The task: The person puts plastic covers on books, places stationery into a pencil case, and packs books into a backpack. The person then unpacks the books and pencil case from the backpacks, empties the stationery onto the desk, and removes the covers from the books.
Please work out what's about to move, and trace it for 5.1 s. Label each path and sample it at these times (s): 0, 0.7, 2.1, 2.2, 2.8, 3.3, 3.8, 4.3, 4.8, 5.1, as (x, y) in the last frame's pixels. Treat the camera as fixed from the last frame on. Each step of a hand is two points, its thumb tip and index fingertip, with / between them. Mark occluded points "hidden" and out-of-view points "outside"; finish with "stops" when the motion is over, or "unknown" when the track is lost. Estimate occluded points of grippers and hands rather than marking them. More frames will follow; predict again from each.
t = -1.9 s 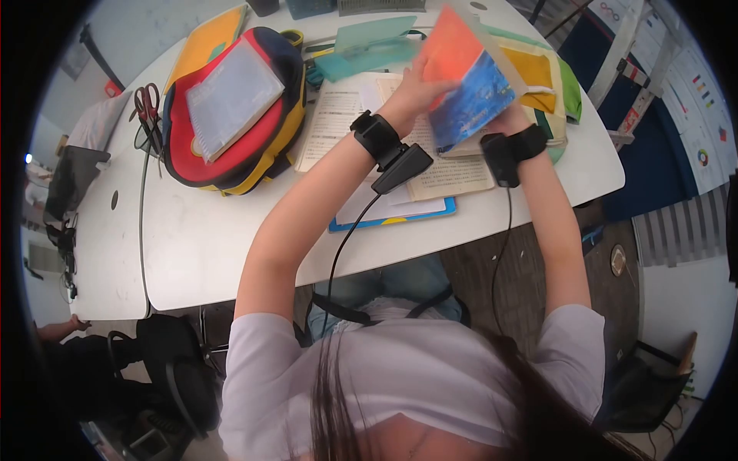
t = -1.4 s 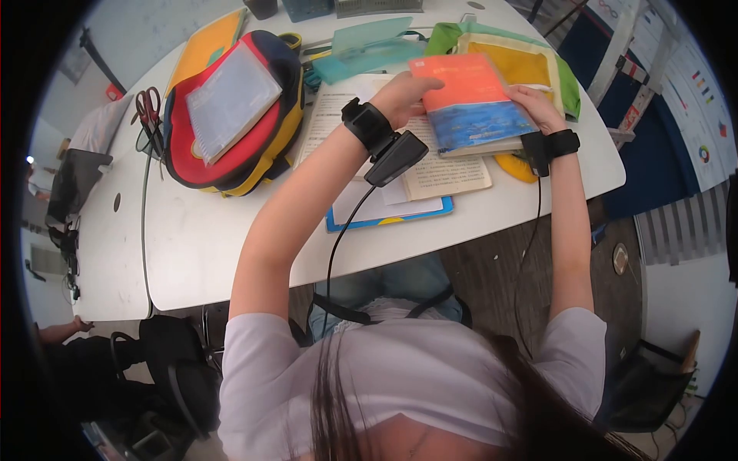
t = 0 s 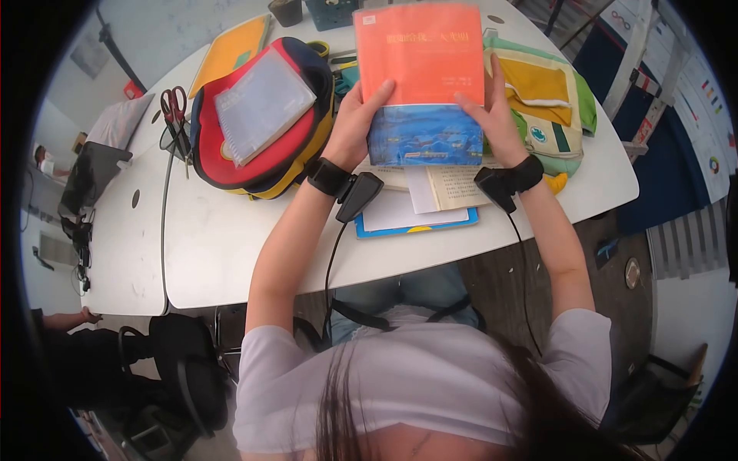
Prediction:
orange and blue book: (422, 90) (432, 82) (383, 106) (380, 107) (377, 106) (376, 110) (391, 113) (389, 113) (390, 111) (398, 115)
clear plastic book cover: (422, 81) (460, 88) (457, 103) (454, 105) (446, 120) (444, 120) (461, 125) (462, 122) (473, 135) (475, 118)
left hand: (390, 84)/(394, 77) (445, 86)/(431, 56) (425, 139)/(442, 86) (405, 133)/(429, 81) (393, 139)/(394, 83) (389, 142)/(386, 82) (374, 152)/(416, 120) (372, 148)/(411, 131) (410, 150)/(439, 132) (424, 158)/(447, 139)
right hand: (462, 90)/(482, 58) (445, 84)/(438, 73) (466, 98)/(455, 97) (471, 104)/(472, 92) (479, 153)/(451, 119) (447, 112)/(430, 106) (481, 93)/(477, 92) (483, 89)/(478, 89) (474, 110)/(470, 103) (475, 179)/(478, 170)

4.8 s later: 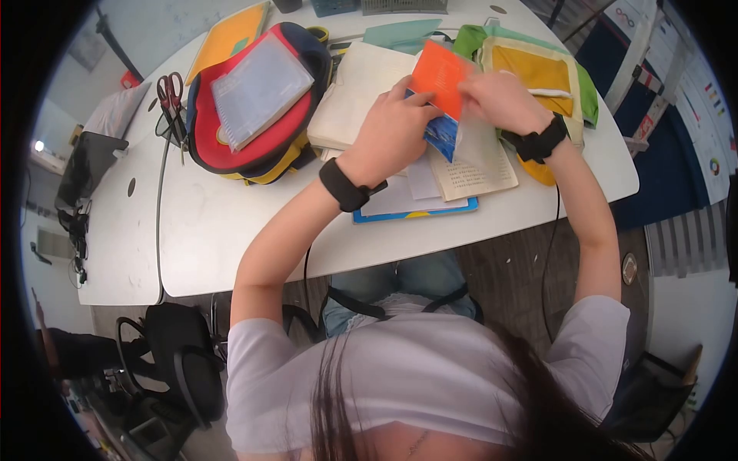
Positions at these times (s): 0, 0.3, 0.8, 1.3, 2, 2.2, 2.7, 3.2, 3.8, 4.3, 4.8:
orange and blue book: (390, 95) (398, 98) (395, 97) (404, 98) (404, 96) (404, 96) (407, 96) (410, 97) (422, 99) (434, 104) (393, 97)
clear plastic book cover: (474, 121) (476, 102) (470, 102) (479, 105) (481, 100) (485, 100) (492, 99) (493, 100) (502, 107) (498, 111) (442, 78)
left hand: (410, 133)/(440, 116) (424, 142)/(447, 124) (443, 144)/(443, 138) (454, 152)/(451, 109) (440, 153)/(415, 94) (439, 152)/(415, 95) (437, 150)/(412, 91) (419, 117)/(404, 88) (442, 105)/(429, 82) (462, 111)/(450, 88) (351, 107)/(345, 82)
right hand: (475, 96)/(472, 89) (476, 165)/(479, 156) (475, 155)/(472, 150) (502, 83)/(500, 72) (484, 75)/(476, 73) (498, 77)/(500, 70) (507, 81)/(493, 74) (493, 90)/(474, 85) (505, 95)/(487, 93) (498, 91)/(484, 86) (514, 36)/(461, 30)

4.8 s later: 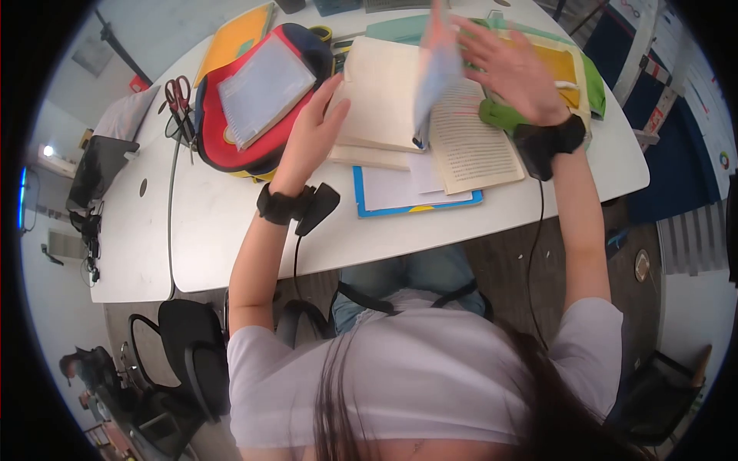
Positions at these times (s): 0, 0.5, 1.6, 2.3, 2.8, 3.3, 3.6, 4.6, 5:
orange and blue book: (392, 92) (378, 95) (475, 81) (442, 60) (427, 61) (295, 32) (275, 85) (351, 94) (350, 86)
clear plastic book cover: (439, 71) (380, 90) (475, 75) (442, 55) (426, 56) (292, 28) (275, 81) (352, 88) (349, 80)
spiral notebook with translucent cover: (265, 91) (265, 91) (265, 91) (265, 91) (265, 91) (263, 107) (276, 125) (334, 15) (364, 62)
left hand: (351, 103)/(346, 79) (332, 125)/(340, 128) (412, 89)/(394, 70) (411, 70)/(402, 49) (397, 84)/(394, 69) (208, 79)/(221, 95) (248, 122)/(249, 100) (302, 77)/(289, 56) (334, 106)/(318, 81)
right hand: (509, 25)/(457, 23) (387, 114)/(382, 85) (512, 79)/(498, 64) (492, 65)/(496, 35) (471, 79)/(470, 55) (329, 14)/(319, 18) (287, 70)/(301, 55) (390, 61)/(391, 21) (413, 92)/(407, 63)

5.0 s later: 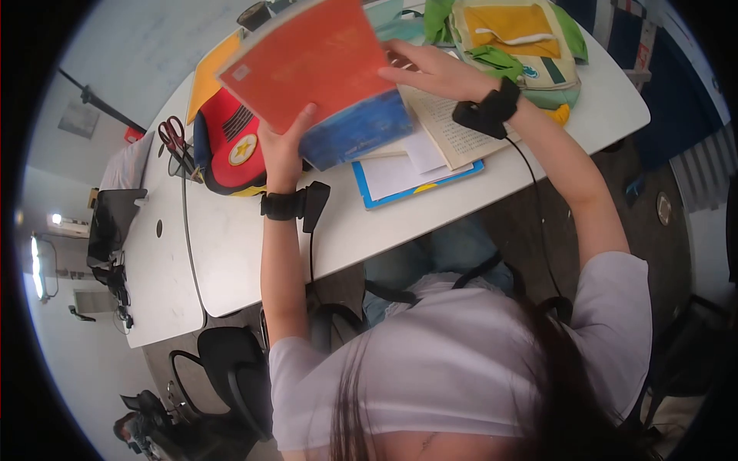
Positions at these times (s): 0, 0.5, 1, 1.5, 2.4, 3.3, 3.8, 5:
orange and blue book: (325, 86) (352, 70) (448, 102) (432, 106) (372, 62) (370, 61) (369, 57) (512, 61)
clear plastic book cover: (323, 81) (349, 66) (445, 97) (430, 101) (374, 57) (372, 57) (370, 52) (513, 55)
spiral notebook with translucent cover: (334, 62) (377, 103) (407, 136) (391, 90) outside outside outside (481, 73)
coverless book with printed pages: (370, 127) (370, 127) (370, 127) (370, 127) (370, 127) (370, 127) (370, 127) (379, 108)
left hand: (314, 109)/(295, 89) (305, 76)/(332, 69) (385, 100)/(370, 87) (419, 93)/(412, 75) (352, 75)/(286, 47) (333, 59)/(289, 47) (329, 48)/(267, 36) (380, 127)/(372, 101)
right hand: (384, 77)/(374, 51) (469, 151)/(442, 106) (484, 91)/(466, 64) (472, 100)/(456, 61) (422, 49)/(419, 4) (394, 43)/outside (409, 20)/outside (538, 48)/(538, 55)

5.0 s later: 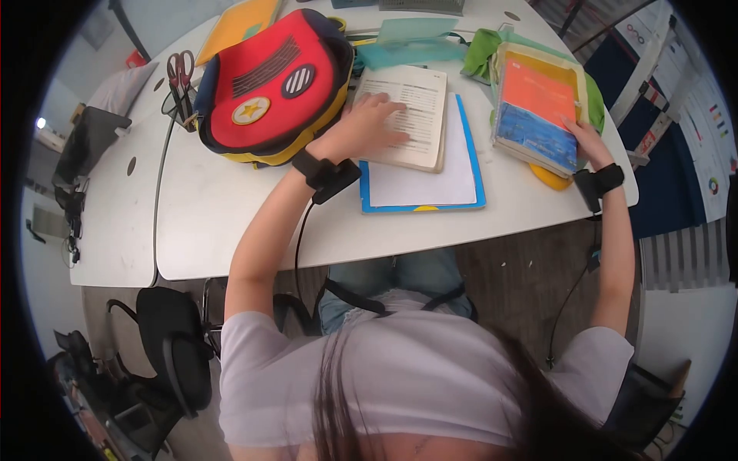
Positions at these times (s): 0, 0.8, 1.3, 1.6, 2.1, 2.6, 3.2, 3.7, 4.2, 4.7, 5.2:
orange and blue book: (539, 116) (536, 99) stops
clear plastic book cover: (539, 111) (537, 93) stops
coverless book with printed pages: (401, 116) (401, 120) (413, 153) stops
white paper sheet: (424, 182) (424, 182) (438, 212) stops
translucent teal pencil case: (411, 44) (406, 47) (413, 65) (402, 124) (396, 131) stops
bunch of wooden pencils: hidden hidden hidden (366, 39) (366, 39) (366, 39) (366, 39) (366, 39) (366, 39) (351, 51) (356, 26)
bunch of black pens: hidden hidden hidden hidden hidden (357, 35) (387, 43) (392, 38) (380, 56) stops
yellow highlighter: hidden hidden (372, 38) (372, 38) (372, 38) (369, 39) hidden hidden (403, 49) stops
left hand: (400, 136)/(400, 108) (370, 127)/(346, 99) (368, 161)/(364, 133) (364, 121)/(364, 83) (352, 125)/(360, 114) (349, 125)/(363, 112) (351, 128)/(364, 115) (351, 128)/(364, 115) (350, 125)/(364, 113) (350, 128)/(364, 113) (355, 123)/(365, 114)
right hand: (565, 113)/(561, 118) (431, 69)/(425, 58) (453, 89)/(452, 78) (427, 147)/(425, 137) (420, 21)/(420, 20) (390, 49)/(379, 39) (424, 65)/(414, 51) (417, 58)/(411, 46) (390, 44)/(390, 42) (387, 66)/(392, 57) (375, 39)/(376, 37)

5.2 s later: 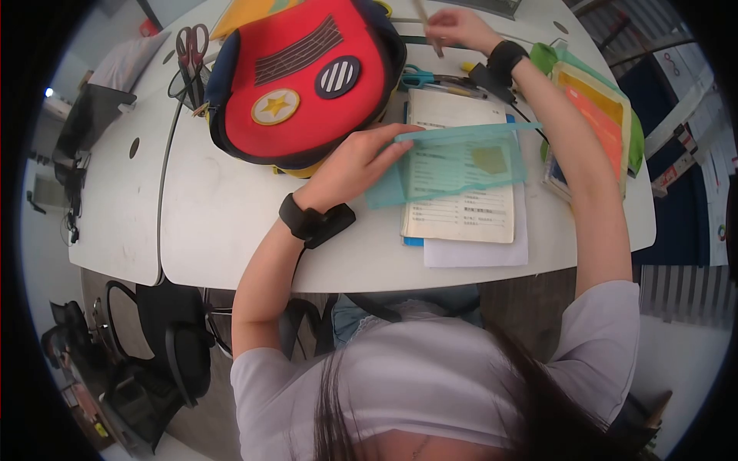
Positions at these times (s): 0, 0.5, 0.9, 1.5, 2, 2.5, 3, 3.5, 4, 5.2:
bunch of wooden pencils: (428, 27) (501, 177) (483, 187) (476, 190) stops
bunch of black pens: (457, 82) (457, 82) (457, 82) (466, 83) (479, 68) (475, 79) (517, 46) (450, 156) (452, 163) (439, 174)
left hand: (408, 144)/(418, 133) (407, 135)/(403, 137) (406, 138)/(404, 139) (401, 141)/(407, 128) (402, 139)/(407, 127) (403, 140)/(409, 128) (403, 139)/(406, 130) (403, 130)/(387, 143) (404, 131)/(399, 136) (405, 132)/(401, 136)
right hand: (428, 36)/(428, 33) (505, 180)/(497, 158) (496, 186)/(490, 169) (481, 88)/(475, 77) (484, 77)/(486, 79) (485, 94)/(482, 81) (521, 67)/(512, 55) (479, 165)/(470, 150) (483, 169)/(485, 157) (447, 191)/(431, 163)

